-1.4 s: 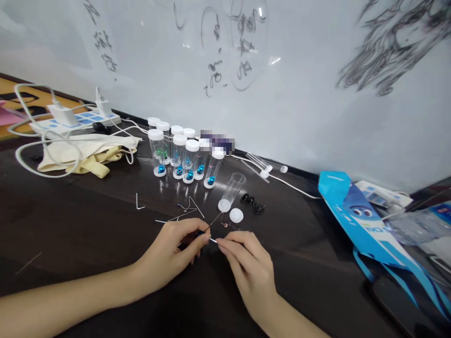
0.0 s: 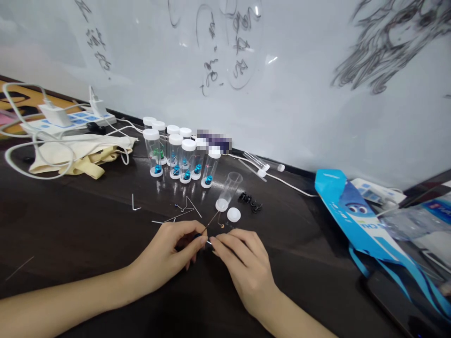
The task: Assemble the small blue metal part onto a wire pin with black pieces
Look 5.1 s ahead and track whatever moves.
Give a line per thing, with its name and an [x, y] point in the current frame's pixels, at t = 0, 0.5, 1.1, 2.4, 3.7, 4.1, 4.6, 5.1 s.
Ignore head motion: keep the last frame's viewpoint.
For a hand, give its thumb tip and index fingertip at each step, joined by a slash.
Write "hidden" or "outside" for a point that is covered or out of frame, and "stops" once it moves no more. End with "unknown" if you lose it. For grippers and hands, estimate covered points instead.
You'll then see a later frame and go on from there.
blue metal part with bent wire pin: [201, 235] [203, 245] [206, 263] [207, 269] [209, 264] [208, 256] [205, 248] [206, 256]
silver L-shaped hex key: [210, 243] [213, 252] [228, 280] [229, 291] hidden [230, 273] [225, 259] [222, 264]
left hand: [209, 237]/[207, 248] [207, 248]/[211, 254] [216, 263]/[214, 275] [219, 272]/[219, 285] [223, 269]/[222, 278] [223, 256]/[218, 269] [218, 247]/[213, 258] [216, 257]/[214, 268]
right hand: [220, 252]/[209, 243] [223, 258]/[212, 257] [247, 207]/[238, 206] [155, 144]/[159, 133] [238, 150]/[226, 140] [263, 218]/[252, 208] [224, 293]/[223, 254] [232, 273]/[223, 272]

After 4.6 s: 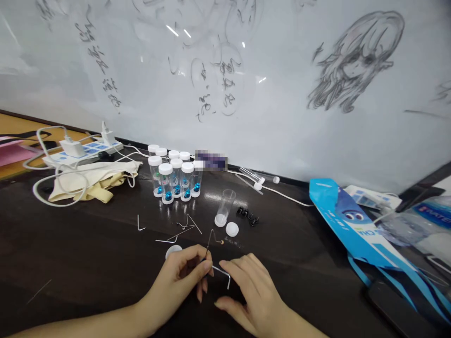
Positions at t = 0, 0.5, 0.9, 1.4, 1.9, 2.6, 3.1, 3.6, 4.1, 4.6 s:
blue metal part with bent wire pin: [204, 263] [205, 271] [205, 275] [205, 268] [206, 274] [205, 265] [207, 269] [208, 271] [209, 268] [209, 264]
silver L-shaped hex key: [222, 272] [220, 279] [220, 282] [217, 274] [221, 280] [223, 271] [222, 276] [221, 275] [219, 269] [218, 267]
left hand: [215, 261]/[212, 273] [215, 271]/[213, 283] [214, 276]/[213, 290] [216, 269]/[212, 282] [216, 277]/[215, 283] [217, 267]/[214, 276] [219, 269]/[214, 282] [219, 278]/[218, 281] [219, 279]/[215, 270] [217, 266]/[215, 265]
right hand: [222, 305]/[220, 268] [230, 287]/[222, 286] [228, 284]/[228, 310] [230, 284]/[219, 274] [230, 286]/[222, 278] [222, 285]/[221, 268] [230, 281]/[217, 275] [233, 280]/[221, 275] [230, 275]/[218, 273] [231, 272]/[220, 271]

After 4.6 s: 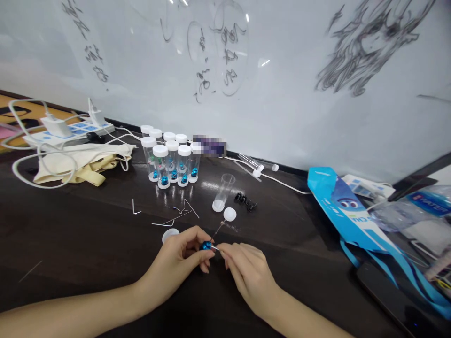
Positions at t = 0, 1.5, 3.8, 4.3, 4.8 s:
blue metal part with bent wire pin: [206, 246] [215, 267] [207, 272] stops
silver L-shaped hex key: [216, 249] [232, 245] [222, 254] [231, 207] [241, 157]
left hand: [215, 248]/[213, 247] [223, 267]/[227, 268] unknown
right hand: [229, 253]/[218, 253] [243, 228]/[228, 237] [226, 241]/[225, 245] [235, 248]/[225, 251] [249, 166]/[248, 171]

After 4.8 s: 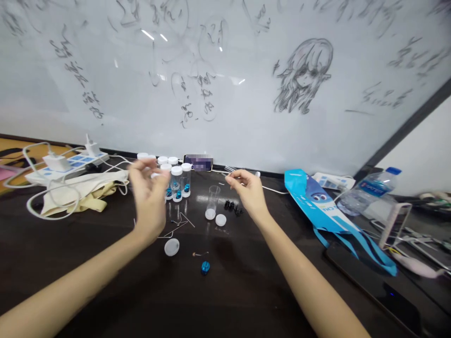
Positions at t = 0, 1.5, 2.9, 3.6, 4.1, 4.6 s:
blue metal part with bent wire pin: [205, 268] [205, 268] [212, 243] [213, 238] stops
small black piece: hidden hidden hidden [219, 224] [224, 232] [222, 236]
left hand: [170, 174]/[163, 162] [184, 231]/[192, 221] [217, 246]/[218, 240] [215, 241]/[215, 233] [214, 239]/[214, 233] [213, 238]/[213, 231]
right hand: [228, 178]/[228, 182] [241, 222]/[240, 226] [218, 235]/[208, 231] [231, 236]/[221, 226] [230, 234]/[223, 230] [227, 238]/[222, 235]

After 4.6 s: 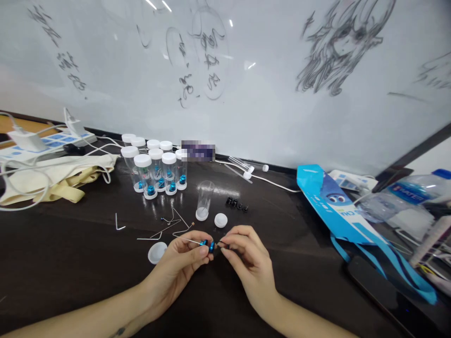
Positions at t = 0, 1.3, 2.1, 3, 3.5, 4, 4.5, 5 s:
blue metal part with bent wire pin: [208, 246] [209, 249] [208, 249] [208, 250] [209, 252] stops
small black piece: [221, 245] [216, 257] [217, 257] [216, 258] [216, 259] [216, 259] [217, 260] [221, 260]
left hand: [209, 248]/[209, 238] [212, 250]/[211, 244] [213, 252]/[213, 244] [214, 254]/[214, 245] [213, 253]/[214, 249] [214, 252]/[214, 252] [214, 259]/[213, 248] [215, 261]/[214, 250]
right hand: [227, 248]/[221, 245] [223, 260]/[217, 260] [224, 260]/[217, 254] [224, 263]/[216, 256] [227, 264]/[215, 260] [226, 268]/[215, 264] [224, 265]/[217, 255] [219, 267]/[225, 269]

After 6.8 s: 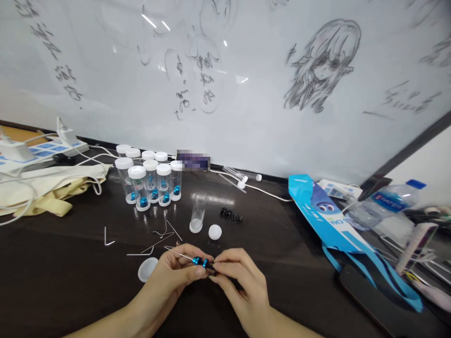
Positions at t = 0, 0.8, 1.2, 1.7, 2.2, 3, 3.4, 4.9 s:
right hand: [218, 275]/[212, 273] [218, 276]/[212, 273] [219, 275]/[213, 270] [219, 277]/[213, 273] [218, 277]/[213, 271] [216, 278]/[213, 271] [214, 278]/[214, 276] [215, 265]/[211, 259]

